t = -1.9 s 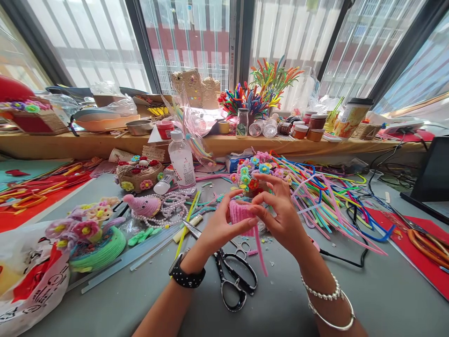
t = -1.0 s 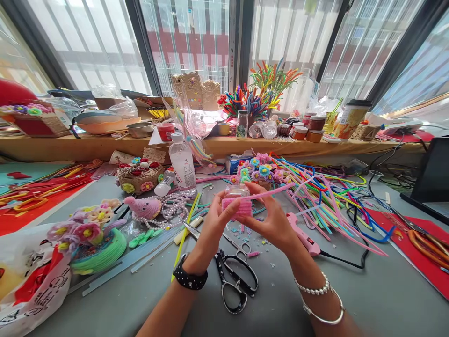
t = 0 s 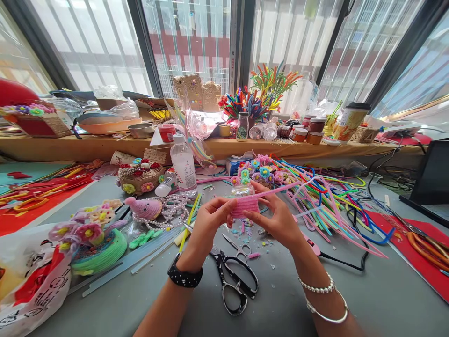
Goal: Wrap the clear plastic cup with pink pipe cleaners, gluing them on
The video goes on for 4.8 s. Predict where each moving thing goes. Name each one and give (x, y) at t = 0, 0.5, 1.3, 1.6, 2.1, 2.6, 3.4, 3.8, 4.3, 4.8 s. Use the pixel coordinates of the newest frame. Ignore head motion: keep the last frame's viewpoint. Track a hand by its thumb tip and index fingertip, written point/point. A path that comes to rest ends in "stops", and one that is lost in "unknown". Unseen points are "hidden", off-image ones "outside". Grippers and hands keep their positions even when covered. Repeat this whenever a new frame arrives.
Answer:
clear plastic cup wrapped in pink pipe cleaners: (245, 201) (245, 201) (240, 197) (232, 190) (233, 191) (235, 192) (247, 202) stops
pink hot glue gun: (311, 244) (311, 244) (311, 244) (289, 226) (291, 224) (301, 194) (288, 193) stops
left hand: (237, 202)/(235, 211) (239, 202)/(237, 204) (232, 198)/(230, 199) (226, 195)/(222, 194) (223, 195)/(222, 194) (229, 196)/(225, 199) (242, 202)/(239, 207) stops
right hand: (244, 213)/(249, 181) (247, 211)/(250, 183) (277, 195)/(274, 201) (288, 222)/(297, 229) (290, 230)/(297, 233) (296, 206)/(305, 199) (283, 205)/(296, 199) (282, 206)/(296, 198) (286, 205)/(293, 203) (289, 206)/(293, 206)

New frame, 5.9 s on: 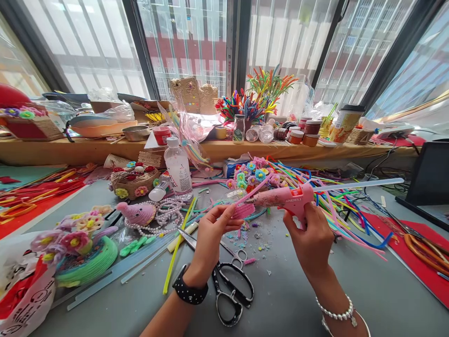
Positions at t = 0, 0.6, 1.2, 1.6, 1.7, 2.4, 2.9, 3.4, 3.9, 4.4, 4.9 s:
pink hot glue gun: (290, 198) (293, 197) (294, 196) (294, 197) (293, 198) (294, 197) (303, 206) (299, 230) (314, 241) stops
left hand: (238, 206)/(234, 211) (236, 206)/(234, 210) (237, 206)/(234, 210) (235, 205)/(233, 210) (235, 205)/(233, 209) (237, 207)/(234, 211) (232, 205)/(228, 208) (229, 202)/(227, 212) (230, 206)/(226, 222) (244, 214)/(247, 199) (224, 203)/(237, 197)
right hand: (290, 209)/(293, 210) (293, 208)/(297, 211) (295, 208)/(297, 211) (296, 208)/(297, 211) (295, 208)/(296, 211) (297, 209)/(298, 205) (302, 215)/(307, 219) (297, 230)/(311, 238) (244, 242)/(241, 193) (240, 220)/(255, 190) (254, 226)/(257, 187)

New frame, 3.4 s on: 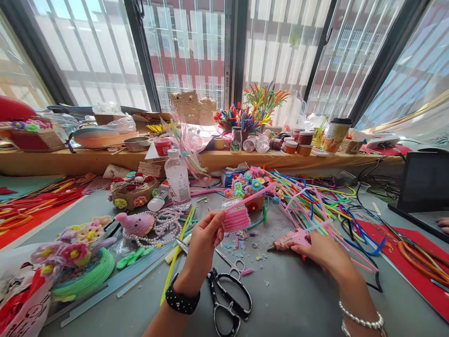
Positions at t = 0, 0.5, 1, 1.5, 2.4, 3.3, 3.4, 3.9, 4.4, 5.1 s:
clear plastic cup wrapped in pink pipe cleaners: (236, 215) (238, 223) (243, 216) (233, 216) (244, 211) (244, 216) stops
pink hot glue gun: (296, 240) (306, 249) stops
left hand: (226, 212)/(225, 222) (228, 216)/(224, 232) (241, 224)/(244, 209) (222, 213)/(235, 207) (239, 234)/(237, 197) (238, 228)/(234, 197) (237, 226)/(233, 197) (236, 224)/(234, 196) (239, 225)/(234, 196) (241, 229)/(235, 200)
right hand: (294, 239)/(308, 248) (241, 252)/(238, 203) (237, 230)/(252, 200) (251, 235)/(253, 197) (257, 226)/(256, 227) (260, 220)/(249, 228) (260, 221)/(250, 228) (257, 225)/(252, 232) (251, 228)/(243, 232) (248, 230)/(242, 234)

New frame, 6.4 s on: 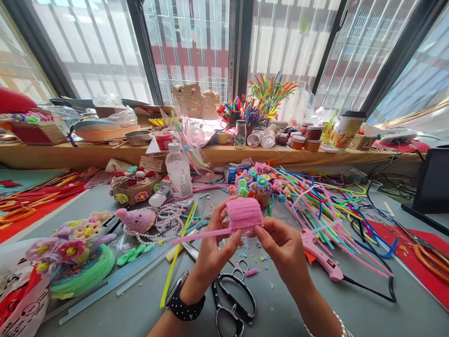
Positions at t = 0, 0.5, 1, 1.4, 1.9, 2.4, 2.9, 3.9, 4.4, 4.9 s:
clear plastic cup wrapped in pink pipe cleaners: (245, 215) (246, 217) (244, 216) (249, 220) (249, 219) (248, 212) (245, 220) (240, 222) (235, 224) (237, 225)
left hand: (243, 228)/(235, 200) (244, 229)/(236, 201) (243, 227)/(234, 202) (249, 234)/(238, 203) (247, 233)/(239, 203) (245, 224)/(240, 207) (224, 210)/(242, 205) (233, 214)/(243, 204) (239, 218)/(235, 206) (242, 223)/(233, 204)
right hand: (255, 229)/(253, 238) (255, 229)/(251, 237) (253, 231)/(249, 239) (264, 221)/(260, 234) (267, 219)/(264, 238) (268, 214)/(264, 232) (248, 240)/(254, 206) (239, 236)/(249, 206) (253, 230)/(252, 207) (266, 218)/(262, 218)

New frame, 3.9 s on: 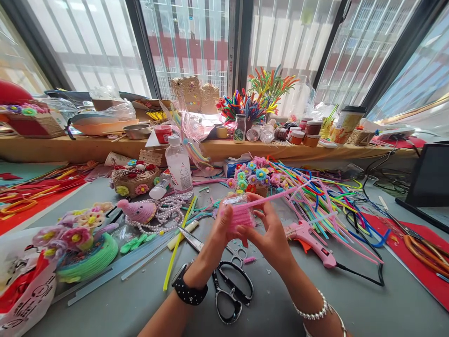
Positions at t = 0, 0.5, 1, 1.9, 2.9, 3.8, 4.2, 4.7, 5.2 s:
clear plastic cup wrapped in pink pipe cleaners: (239, 213) (233, 214) (236, 215) (200, 200) (199, 201) (199, 199) (202, 200) (211, 203) (212, 205)
large black-handled scissors: (220, 271) (220, 271) (220, 271) (217, 271) (236, 261) (262, 238) (258, 244) (253, 244) (250, 241)
left hand: (232, 203)/(241, 195) (238, 208)/(234, 197) (241, 213)/(232, 196) (197, 196)/(192, 185) (198, 197)/(190, 186) (195, 193)/(194, 185) (201, 193)/(196, 186) (217, 196)/(203, 183) (217, 197)/(209, 187)
right hand: (238, 225)/(247, 197) (250, 218)/(250, 197) (264, 208)/(259, 208) (227, 283)/(230, 279) (247, 276)/(245, 279) (265, 268)/(258, 245) (259, 275)/(257, 251) (255, 277)/(252, 254) (250, 278)/(252, 254)

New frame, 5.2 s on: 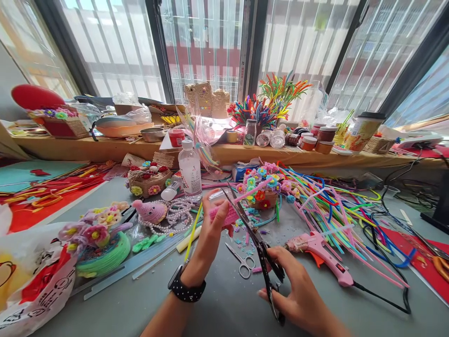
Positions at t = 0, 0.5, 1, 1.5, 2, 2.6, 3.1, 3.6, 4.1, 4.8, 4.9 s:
clear plastic cup wrapped in pink pipe cleaners: (223, 209) (227, 209) (230, 208) (230, 209) (229, 209) (233, 211) (235, 214) stops
left hand: (229, 202)/(220, 190) (230, 204)/(224, 191) (232, 207)/(223, 189) (231, 207)/(223, 190) (232, 208)/(224, 191) (235, 208)/(227, 194) (237, 211)/(229, 196) stops
right hand: (259, 288)/(261, 262) (260, 292)/(264, 266) (259, 291)/(263, 266) (260, 288)/(264, 265) (261, 286)/(270, 276) (262, 291)/(268, 278) (265, 285)/(272, 282) (265, 285)/(270, 280) stops

